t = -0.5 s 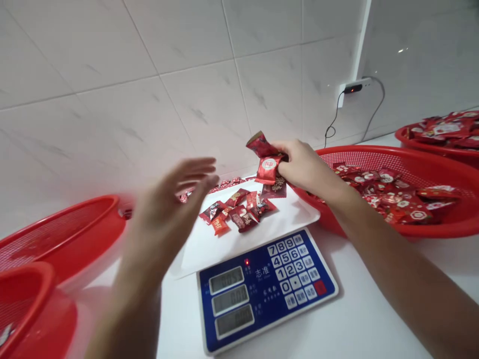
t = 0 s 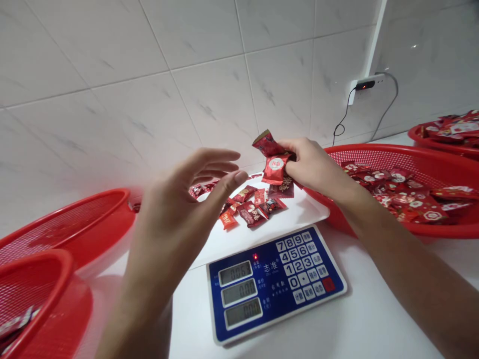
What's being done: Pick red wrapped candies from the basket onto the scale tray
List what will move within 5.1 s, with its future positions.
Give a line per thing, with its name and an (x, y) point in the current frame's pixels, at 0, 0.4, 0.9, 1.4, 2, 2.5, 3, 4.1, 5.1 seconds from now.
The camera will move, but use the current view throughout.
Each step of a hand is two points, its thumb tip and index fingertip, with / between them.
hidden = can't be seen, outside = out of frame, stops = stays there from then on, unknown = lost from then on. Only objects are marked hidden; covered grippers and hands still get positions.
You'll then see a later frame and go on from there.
bunch of red wrapped candies: (275, 163) (264, 172) (268, 162) (262, 165) (332, 119) (330, 119) (328, 121) hidden hidden
pile of red wrapped candies: (251, 207) (251, 207) (251, 207) (251, 207) (251, 207) (251, 207) (251, 207) (253, 208) (242, 206)
left hand: (247, 174)/(241, 161) (267, 195)/(263, 178) (249, 174)/(245, 173) (268, 182)/(272, 190) (236, 202)/(235, 202) (232, 185)/(233, 184) (243, 190)/(244, 190) (241, 231)/(245, 221) (240, 223)/(231, 191)
right hand: (285, 167)/(266, 164) (276, 173)/(253, 171) (258, 160)/(261, 159) (250, 166)/(252, 163) (307, 126)/(303, 123) (304, 125)/(308, 116) (301, 128)/(306, 119) (319, 116)/(304, 112) (278, 194)/(266, 199)

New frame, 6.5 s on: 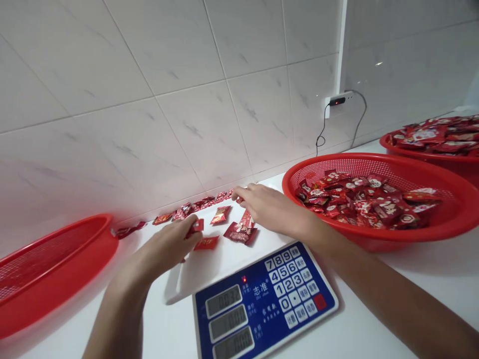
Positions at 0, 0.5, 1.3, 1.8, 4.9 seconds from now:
pile of red wrapped candies: (231, 227) (223, 228) (234, 215) (233, 211) hidden
left hand: (204, 231)/(193, 237) (218, 243)/(220, 243) (231, 211)/(230, 209) (226, 210)/(231, 206) unknown
right hand: (246, 202)/(234, 202) (239, 235)/(232, 233) (245, 223)/(238, 220) (249, 215)/(239, 211) (287, 173)/(268, 157)

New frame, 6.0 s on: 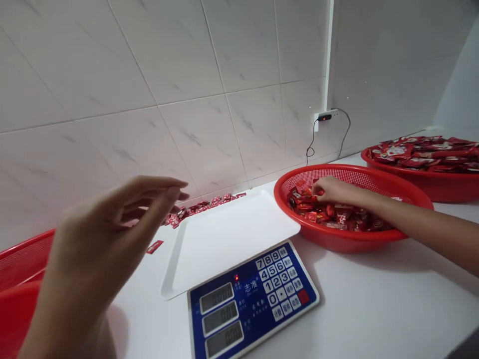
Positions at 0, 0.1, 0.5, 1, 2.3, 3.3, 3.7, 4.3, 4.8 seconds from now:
small bunch of red and orange candies: hidden hidden (240, 208) (240, 218) (225, 240) stops
right hand: (320, 197)/(314, 201) (315, 185)/(310, 187) (223, 200)/(218, 194) (227, 213)/(229, 208) (242, 175)/(239, 169) (251, 188)/(248, 164) (242, 191)/(236, 169) (318, 197)/(310, 189) (318, 185)/(318, 184)

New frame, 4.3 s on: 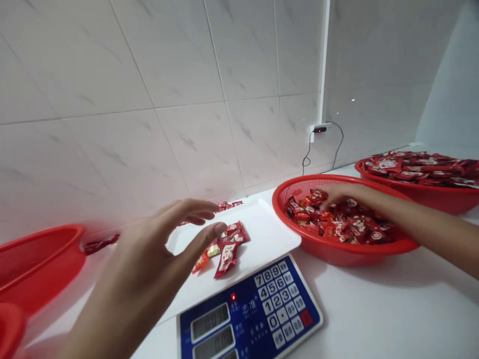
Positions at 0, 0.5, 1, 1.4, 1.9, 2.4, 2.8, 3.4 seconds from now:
handful of red candy packets: hidden (315, 186) (248, 206) (247, 201) (259, 193) (273, 178) (342, 145) (374, 142)
orange-red candy packet: hidden hidden (238, 186) (251, 182) (268, 178) (285, 165) hidden hidden
left hand: (224, 225)/(220, 216) (223, 230)/(221, 227) (223, 213)/(216, 205) (205, 225)/(202, 224) (222, 221)/(220, 219) (213, 253)/(210, 238) (245, 182)/(231, 177) (251, 207)/(234, 191)
right hand: (318, 206)/(309, 197) (317, 193)/(318, 192) (231, 200)/(232, 200) (233, 185)/(236, 190) (248, 174)/(255, 182) (260, 157)/(267, 172) (335, 133)/(341, 129) (388, 128)/(388, 127)

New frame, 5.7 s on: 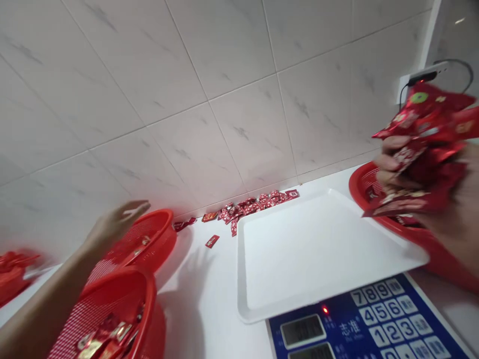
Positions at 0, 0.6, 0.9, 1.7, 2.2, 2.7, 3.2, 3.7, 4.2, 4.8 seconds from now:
handful of red candy packets: (423, 150) (322, 219) (332, 212) (374, 179) (337, 213) (330, 218) (358, 223) (348, 238) (334, 224) (341, 225)
orange-red candy packet: (466, 124) (314, 190) (330, 180) (414, 151) (353, 177) (340, 187) (342, 187) (323, 223) (334, 192) (334, 191)
dark red candy packet: hidden hidden hidden (323, 220) (348, 249) stops
left hand: (154, 201)/(151, 206) (315, 194)/(295, 194) (291, 212)/(278, 213) (340, 233)/(316, 208) (360, 234)/(333, 229) (318, 220)/(309, 233) (325, 230)/(305, 226) (335, 231)/(329, 230) (357, 246)/(340, 224) (336, 239)/(346, 231)
right hand: (398, 139)/(410, 132) (302, 200)/(294, 197) (315, 180)/(302, 176) (386, 136)/(351, 138) (327, 176)/(310, 168) (316, 183)/(304, 181) (312, 196)/(312, 204) (324, 243)/(342, 264) (306, 194)/(301, 204) (314, 180)/(298, 196)

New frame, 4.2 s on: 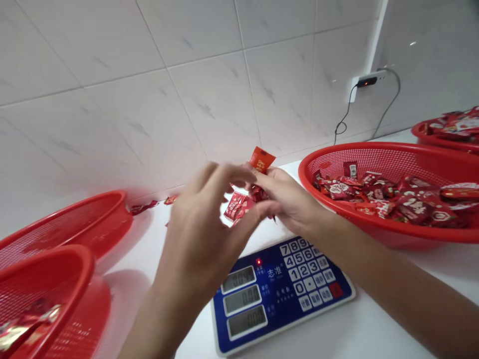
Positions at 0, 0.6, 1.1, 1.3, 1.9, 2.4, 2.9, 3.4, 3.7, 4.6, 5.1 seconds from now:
handful of red candy packets: (260, 187) (269, 191) (294, 169) (294, 168) (269, 187) hidden hidden hidden hidden hidden hidden
orange-red candy packet: (261, 161) (265, 162) (304, 139) (305, 137) (275, 149) (307, 132) (311, 129) (309, 130) (309, 130) hidden hidden
dark red candy packet: hidden hidden hidden hidden hidden (247, 194) (264, 220) stops
left hand: (269, 201)/(256, 182) (257, 198)/(264, 191) (246, 194)/(250, 197) (251, 196)/(252, 199) (291, 213)/(270, 211) (244, 195)/(237, 204) (245, 190)/(241, 197) (247, 191)/(243, 198) (251, 202)/(253, 202) (228, 187)/(228, 182) (244, 195)/(242, 191)
right hand: (236, 160)/(236, 172) (247, 151)/(238, 167) (286, 124)/(274, 132) (291, 119)/(269, 132) (255, 143)/(239, 149) (292, 120)/(268, 128) (292, 114)/(275, 129) (291, 110)/(270, 131) (300, 109)/(270, 130) (335, 195)/(321, 175) (341, 212)/(323, 204)

